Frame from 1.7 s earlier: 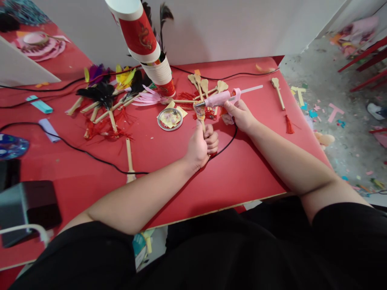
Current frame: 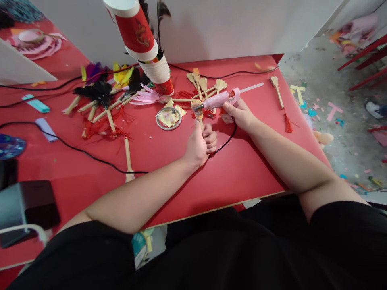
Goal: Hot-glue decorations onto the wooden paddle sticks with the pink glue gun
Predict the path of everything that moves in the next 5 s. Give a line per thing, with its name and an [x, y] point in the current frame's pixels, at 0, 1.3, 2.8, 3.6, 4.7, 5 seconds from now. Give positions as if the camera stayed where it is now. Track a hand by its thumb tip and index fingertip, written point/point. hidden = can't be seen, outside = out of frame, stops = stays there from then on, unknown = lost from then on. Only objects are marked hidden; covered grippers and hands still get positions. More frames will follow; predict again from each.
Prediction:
right hand: [222, 103]/[224, 109] [225, 105]/[224, 109] [221, 107]/[219, 111] [219, 109]/[214, 111] [219, 109]/[215, 113] [219, 110]/[216, 113]

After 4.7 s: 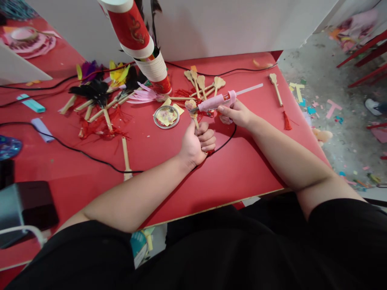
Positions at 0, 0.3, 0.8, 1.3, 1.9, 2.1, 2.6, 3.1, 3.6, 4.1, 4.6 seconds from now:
right hand: [217, 107]/[213, 111] [217, 108]/[214, 112] [216, 108]/[215, 113] [216, 109]/[212, 112] [216, 109]/[212, 112] [216, 109]/[211, 111] [216, 109]/[209, 110] [216, 109]/[211, 112] [216, 109]/[214, 113] [216, 108]/[217, 114] [218, 105]/[221, 110]

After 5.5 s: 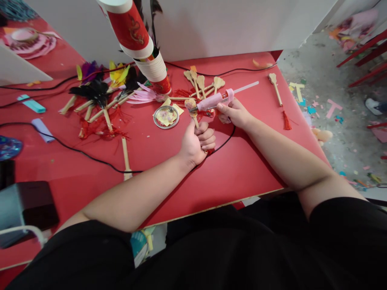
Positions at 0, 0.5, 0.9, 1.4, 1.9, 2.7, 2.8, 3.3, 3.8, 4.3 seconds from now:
pink glue gun: [215, 100] [216, 99] [215, 101] [214, 102] [214, 101] [216, 104] [217, 104] [214, 106] [212, 108] [211, 107]
right hand: [215, 105]/[214, 110] [218, 104]/[216, 113] [216, 105]/[224, 113] [215, 107]/[219, 112] [214, 107]/[219, 113] [217, 110]/[215, 112] [218, 111]/[215, 113] [215, 113]/[214, 116] [212, 114]/[211, 116] [212, 115]/[215, 118]

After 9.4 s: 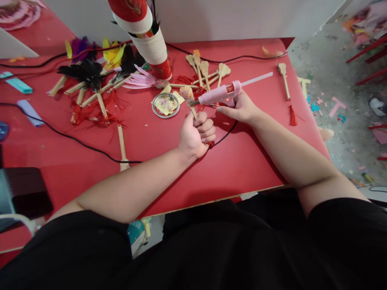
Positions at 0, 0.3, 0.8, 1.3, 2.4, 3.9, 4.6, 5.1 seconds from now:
left hand: [194, 108]/[194, 126] [194, 108]/[194, 127] [197, 108]/[195, 127] [198, 109]/[195, 127] [199, 110]/[194, 127] [202, 111]/[195, 127] [198, 110]/[194, 126] [198, 110]/[195, 127]

